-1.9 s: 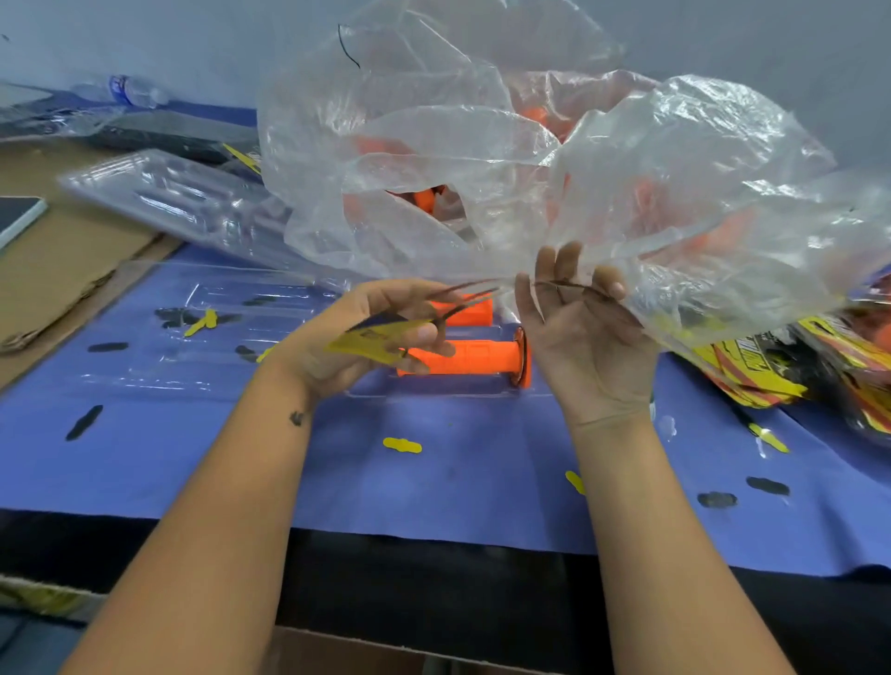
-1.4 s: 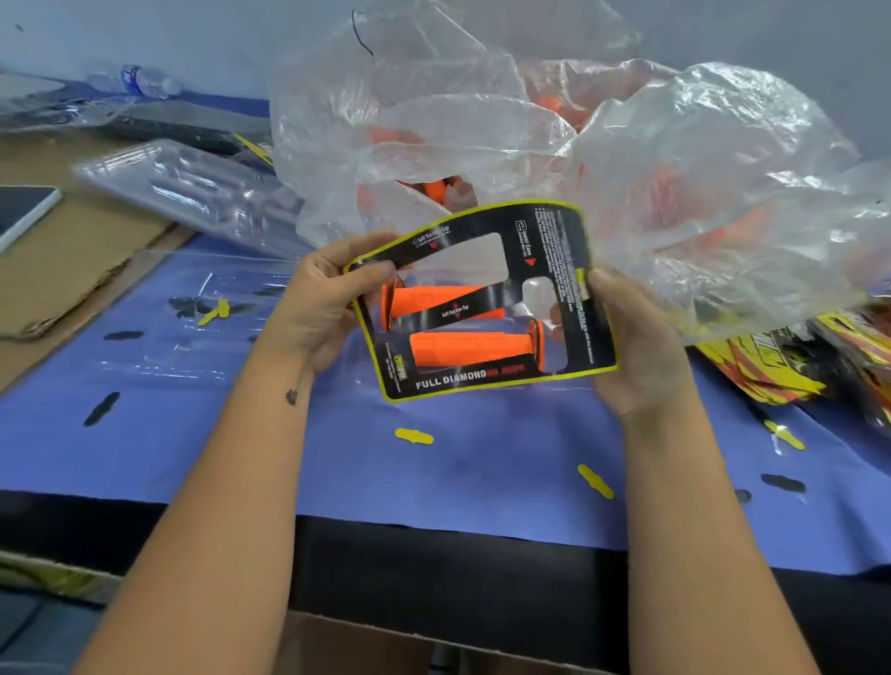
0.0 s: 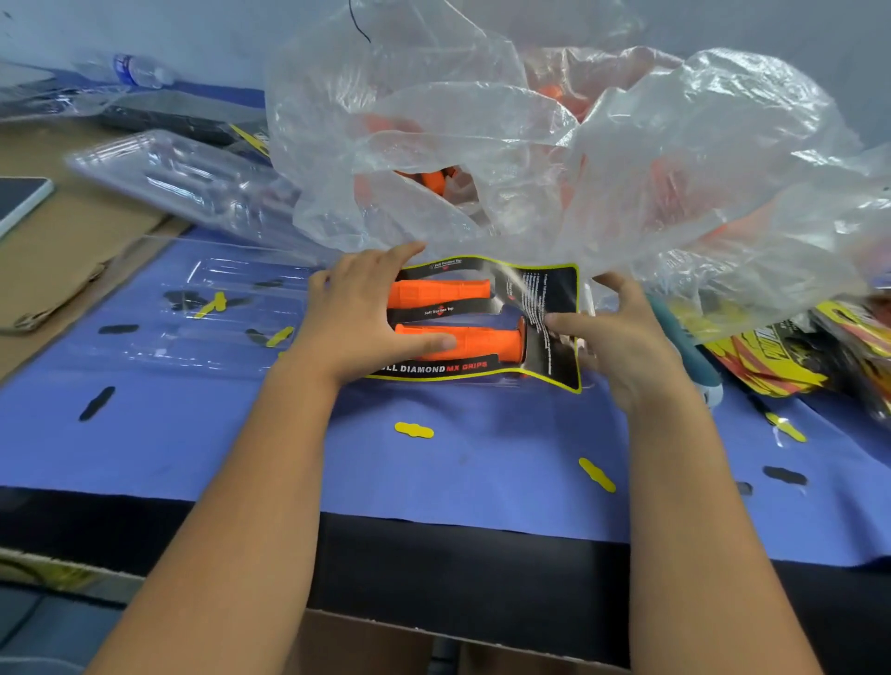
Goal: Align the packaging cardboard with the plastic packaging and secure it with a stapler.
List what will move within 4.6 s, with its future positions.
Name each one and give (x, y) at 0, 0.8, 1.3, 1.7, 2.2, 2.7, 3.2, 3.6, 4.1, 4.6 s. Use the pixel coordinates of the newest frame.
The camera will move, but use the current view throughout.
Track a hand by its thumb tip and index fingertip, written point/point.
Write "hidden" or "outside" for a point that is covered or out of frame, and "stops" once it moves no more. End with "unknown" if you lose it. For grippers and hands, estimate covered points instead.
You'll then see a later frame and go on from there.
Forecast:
black and yellow printed packaging card: (452, 320) (434, 319) (496, 299) (479, 314) (501, 305) (443, 231) (499, 213) (502, 206) (484, 207) (456, 197)
clear clamshell pack with two orange grips: (452, 324) (429, 320) (484, 297) (468, 307) (496, 308) (447, 248) (502, 225) (507, 217) (488, 221) (455, 213)
teal and white stapler: (689, 355) (689, 355) (689, 355) (689, 355) (689, 355) (689, 355) (689, 355) (689, 355) (689, 355) (626, 364)
left hand: (450, 332)/(424, 250) (500, 332)/(494, 267) (328, 282)/(285, 259) (206, 220)/(290, 193) (463, 336)/(485, 269) (383, 240)/(399, 264) (435, 250)/(463, 253) (499, 259)/(498, 264) (467, 269)/(475, 272) (438, 258)/(444, 253)
right hand: (544, 320)/(586, 275) (511, 313)/(507, 282) (566, 299)/(570, 284) (554, 299)/(550, 292) (594, 284)/(563, 274) (498, 294)/(489, 304) (532, 276)/(516, 295) (538, 273)/(517, 286) (518, 291)/(513, 326) (607, 322)/(632, 336)

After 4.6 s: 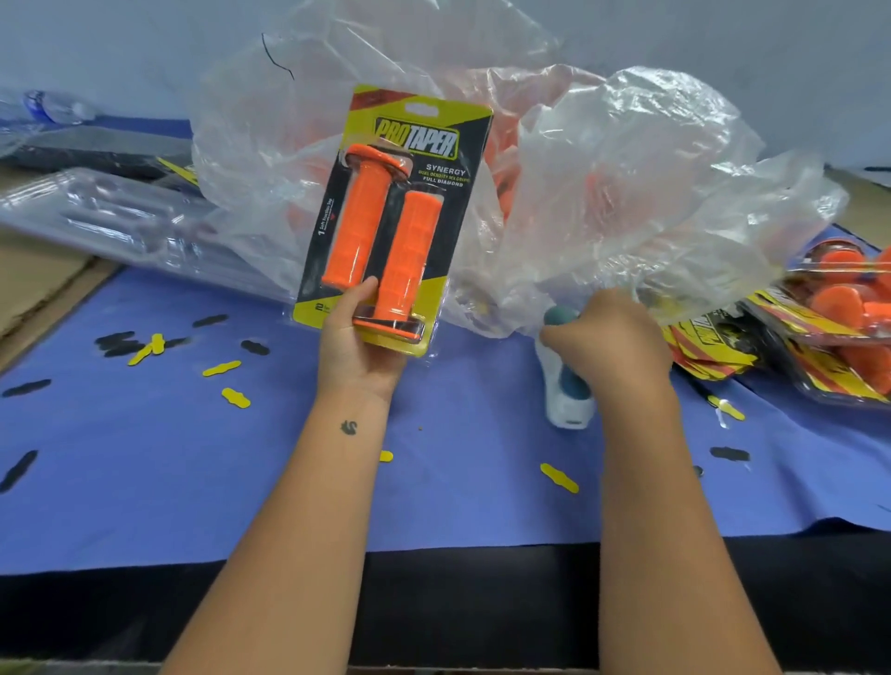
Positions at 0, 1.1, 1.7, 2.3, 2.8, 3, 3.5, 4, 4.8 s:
black and yellow printed packaging card: (394, 218) (385, 209) (420, 237) (415, 244) (412, 256) (423, 247) (444, 238) (445, 246) (414, 226)
clear clamshell pack with two orange grips: (387, 237) (373, 226) (412, 246) (408, 253) (403, 262) (414, 253) (435, 244) (435, 250) (407, 234)
teal and white stapler: (565, 369) (463, 345) (473, 339) (450, 374) (443, 377) (448, 367) (451, 356) (453, 363) (481, 353)
left hand: (383, 279)/(387, 274) (362, 269)/(377, 262) (382, 284)/(388, 285) (381, 280)/(382, 276) (377, 283)/(380, 281) (352, 262)/(385, 259) (374, 255)/(406, 279) (429, 295)/(418, 291) (374, 257)/(357, 247)
right hand: (554, 326)/(578, 338) (451, 313)/(437, 305) (460, 287)/(448, 319) (417, 333)/(416, 349) (414, 322)/(410, 359) (423, 312)/(417, 349) (425, 297)/(418, 342) (422, 299)/(418, 350) (452, 304)/(451, 329)

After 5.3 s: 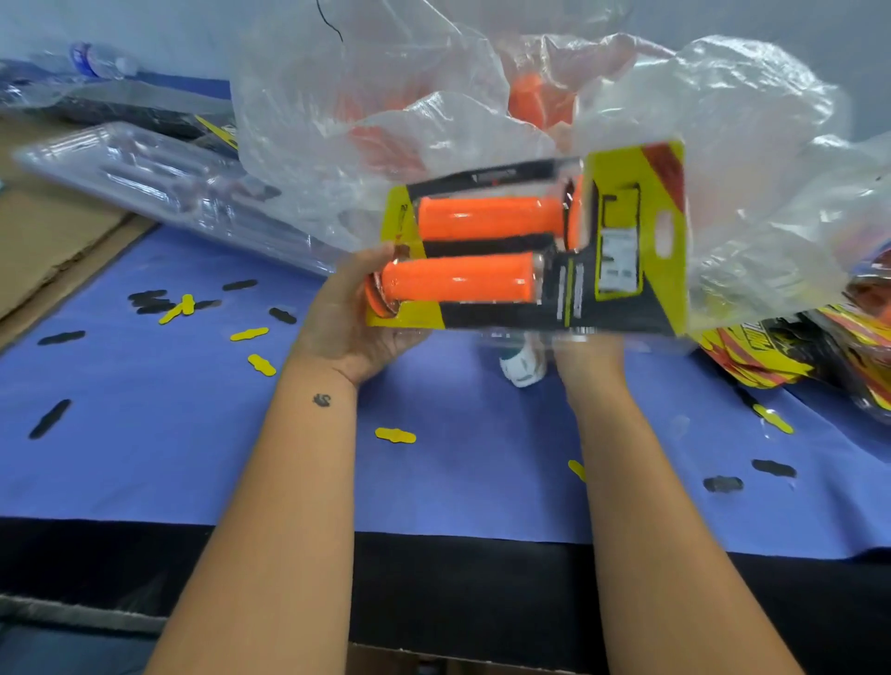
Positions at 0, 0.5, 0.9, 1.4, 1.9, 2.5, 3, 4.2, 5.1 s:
black and yellow printed packaging card: (468, 248) (480, 290) (484, 303) (512, 250) (487, 224) (481, 222) stops
clear clamshell pack with two orange grips: (464, 247) (480, 283) (487, 292) (522, 244) (498, 220) (494, 223) stops
teal and white stapler: hidden hidden hidden (498, 347) (473, 317) (485, 316) (476, 335) (443, 313) (449, 306)

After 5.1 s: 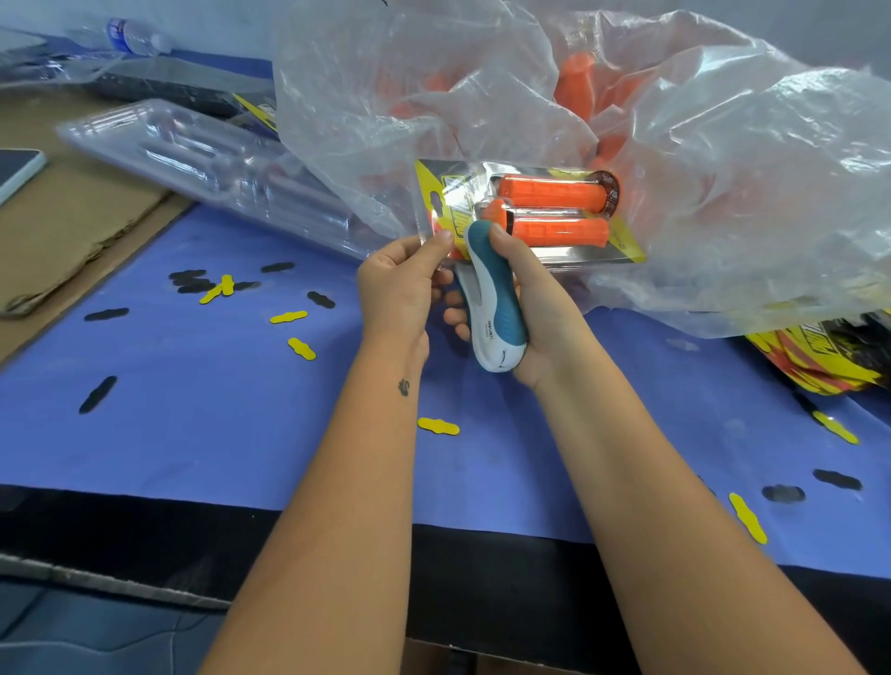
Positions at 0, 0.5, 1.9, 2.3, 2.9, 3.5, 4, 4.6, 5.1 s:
black and yellow printed packaging card: (526, 213) (527, 214) (530, 217) (529, 217) (520, 220) (525, 257) (551, 242) (584, 206) outside
clear clamshell pack with two orange grips: (540, 213) (540, 214) (541, 217) (543, 217) (533, 220) (535, 254) (549, 230) (569, 197) outside
teal and white stapler: (493, 296) (494, 300) (495, 317) (499, 310) (550, 343) (561, 339) stops
left hand: (448, 235)/(445, 253) (446, 234)/(445, 248) (481, 224)/(456, 277) (447, 231)/(472, 263) (468, 258)/(464, 254) (404, 203)/(489, 216) (479, 237)/(487, 238) (519, 224)/(512, 206) outside
right hand: (483, 230)/(439, 273) (489, 235)/(447, 274) (471, 245)/(457, 291) (477, 257)/(452, 295) (512, 293)/(524, 295) (602, 262)/(592, 256) (676, 224)/(613, 215) (703, 215)/(675, 206) outside

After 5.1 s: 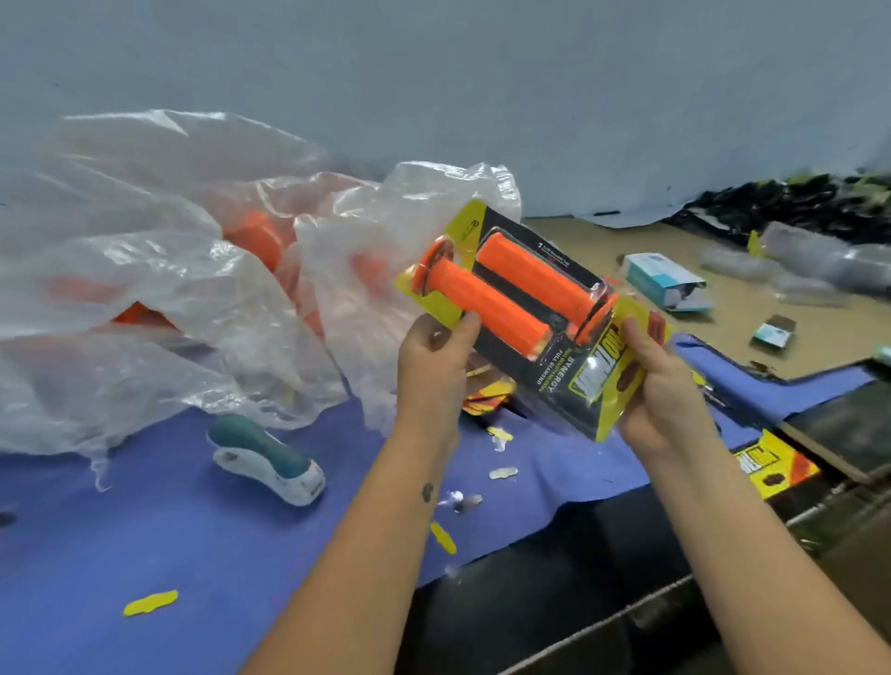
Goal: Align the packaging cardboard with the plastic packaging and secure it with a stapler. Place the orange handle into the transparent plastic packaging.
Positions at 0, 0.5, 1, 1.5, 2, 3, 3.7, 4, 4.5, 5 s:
black and yellow printed packaging card: (539, 315) (600, 260) (600, 260) hidden hidden hidden hidden hidden hidden hidden
clear clamshell pack with two orange grips: (526, 306) (603, 264) (603, 264) hidden hidden hidden hidden hidden hidden hidden
empty clear plastic clamshell: hidden hidden hidden hidden hidden hidden outside outside outside (65, 436)
left hand: (473, 315)/(470, 322) (559, 382)/(548, 343) (453, 379)/(482, 355) (46, 467)/(80, 452) (61, 425)/(11, 390) (119, 404)/(61, 448) (56, 358)/(18, 411) (35, 360)/outside (66, 476)/outside (138, 447)/(104, 433)
right hand: (622, 319)/(603, 302) (617, 302)/(598, 298) (455, 364)/(444, 351) (59, 469)/(38, 459) (160, 431)/(163, 405) (90, 467)/(127, 401) (90, 493)/(98, 394) (127, 439)/(120, 420) (231, 359)/(223, 360) (289, 360)/(290, 359)

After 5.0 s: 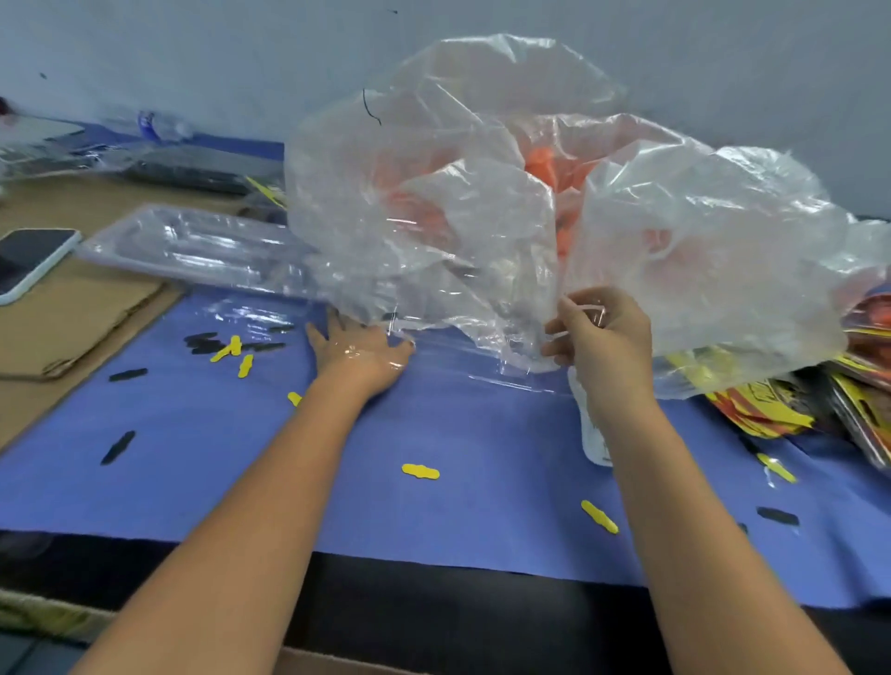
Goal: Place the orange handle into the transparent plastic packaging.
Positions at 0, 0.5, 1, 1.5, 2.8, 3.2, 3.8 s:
stack of clear plastic clamshells: (265, 260) (243, 252) (243, 252) (243, 252) (243, 252) (243, 252) hidden
empty clear plastic clamshell: (390, 313) (329, 313) (330, 385) (334, 375) stops
orange rubber handle grip: hidden hidden hidden hidden (432, 224) (438, 224) (486, 262)
large clear plastic bag of orange grips: (571, 220) (571, 220) (571, 220) (557, 222) (525, 228) (534, 221) (553, 246)
left hand: (403, 340)/(377, 319) (466, 428)/(427, 446) (477, 358)/(471, 340) (453, 306)/(450, 285) (446, 320)/(448, 304) (448, 309)/(447, 309) (508, 281)/(493, 260)
right hand: (565, 305)/(568, 304) (519, 353)/(527, 362) (567, 346)/(586, 361) (473, 188)/(461, 214) (397, 237)/(399, 239) (418, 225)/(437, 212) (480, 324)/(500, 308)

